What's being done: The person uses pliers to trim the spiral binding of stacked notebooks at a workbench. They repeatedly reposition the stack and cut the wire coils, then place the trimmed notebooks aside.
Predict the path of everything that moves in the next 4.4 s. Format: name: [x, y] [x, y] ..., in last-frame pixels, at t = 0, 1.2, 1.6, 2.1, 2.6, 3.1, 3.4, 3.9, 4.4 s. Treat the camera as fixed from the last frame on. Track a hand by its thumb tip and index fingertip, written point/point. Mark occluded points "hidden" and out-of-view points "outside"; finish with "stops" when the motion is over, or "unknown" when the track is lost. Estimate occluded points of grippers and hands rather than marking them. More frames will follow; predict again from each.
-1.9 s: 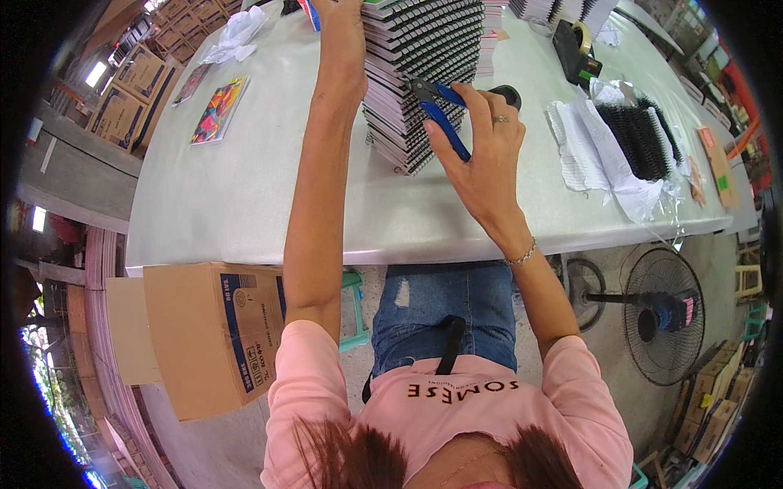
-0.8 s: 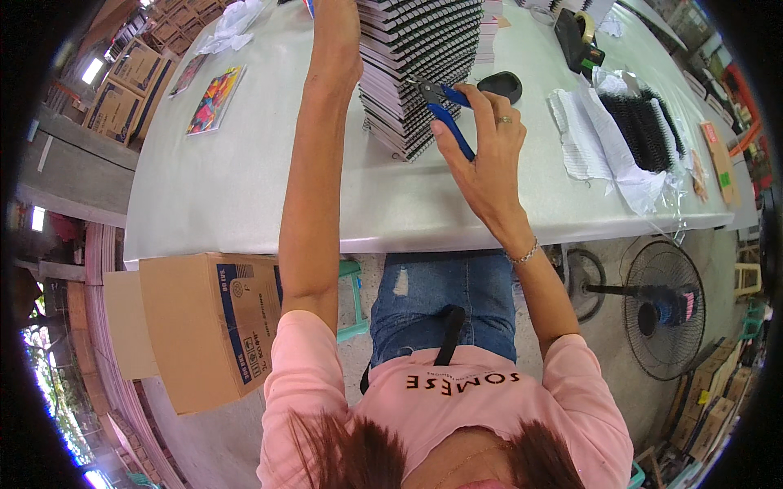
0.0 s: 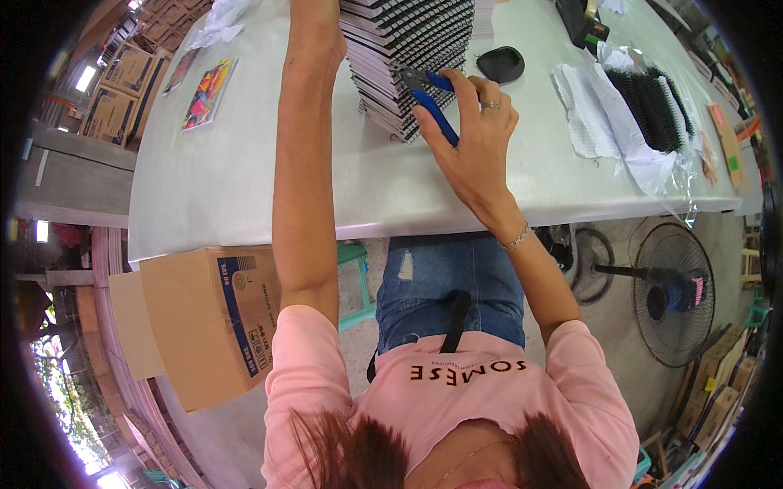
blue-handled cutting pliers: [427, 94] [431, 103] [440, 103] [421, 103] [431, 113] [437, 116] [425, 121] [437, 120] [440, 121]
stack of green spiral notebooks: [404, 51] [401, 63] [403, 63] [404, 67] [406, 70] [405, 78] [405, 80] stops
right hand: [418, 113]/[447, 74] [419, 122]/[445, 84] [423, 121]/[436, 97] [417, 123]/[415, 120] [418, 130]/[444, 95] [421, 132]/[446, 99] [420, 130]/[421, 124] [422, 136]/[446, 105] [427, 135]/[443, 114]

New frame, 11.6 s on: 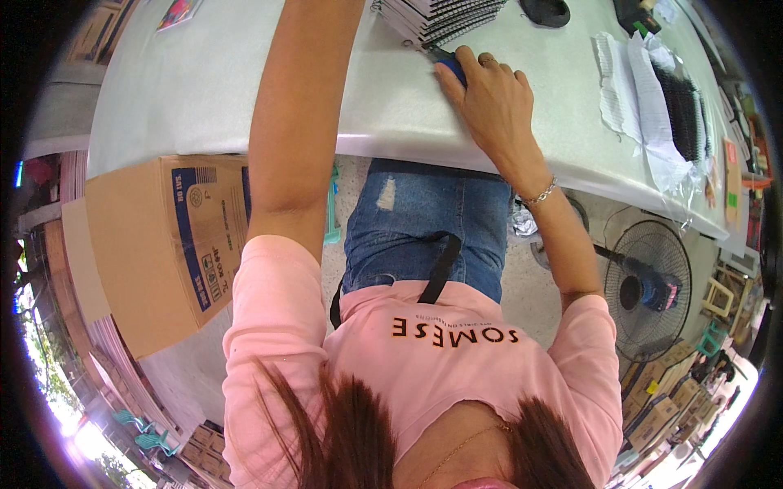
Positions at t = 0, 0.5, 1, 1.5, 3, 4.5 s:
blue-handled cutting pliers: [449, 62] [451, 67] [478, 69] [599, 53] stops
right hand: [438, 72]/[459, 63] [446, 75]/[471, 63] [450, 54]/[467, 66] outside [421, 71]/[507, 29] outside

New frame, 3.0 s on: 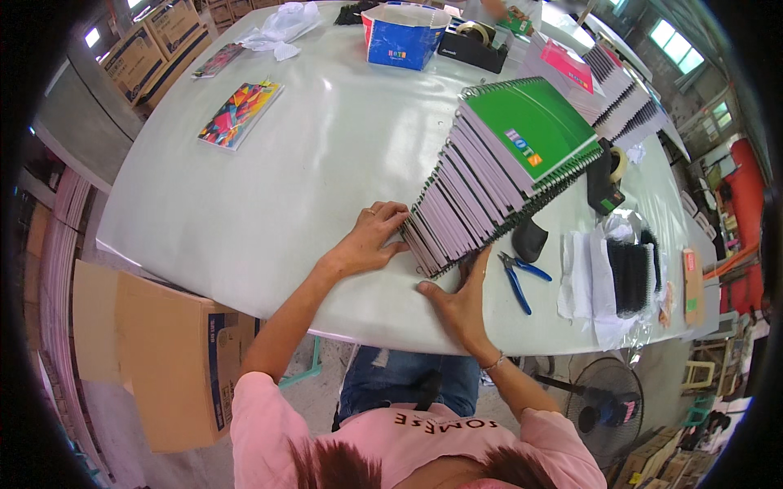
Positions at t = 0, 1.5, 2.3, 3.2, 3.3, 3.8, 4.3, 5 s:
stack of green spiral notebooks: [495, 177] [334, 63] stops
stack of pink unbound notebooks: [560, 76] [560, 76] [560, 76] [560, 76] [560, 76] [560, 76] [560, 76] [526, 116]
left hand: [403, 245]/[408, 218] [364, 194]/[370, 185] [485, 253]/[497, 240] [409, 275]/[419, 262] [383, 280]/[392, 266] [364, 287]/[365, 281] [459, 165]/[458, 158] [479, 102]/[480, 122]
right hand: [424, 283]/[494, 241] [349, 149]/[371, 95] [521, 239]/[504, 214] [588, 321]/[599, 308] [566, 290]/[580, 270] [507, 297]/[535, 249] [525, 194]/[529, 184] [538, 169]/[536, 159]

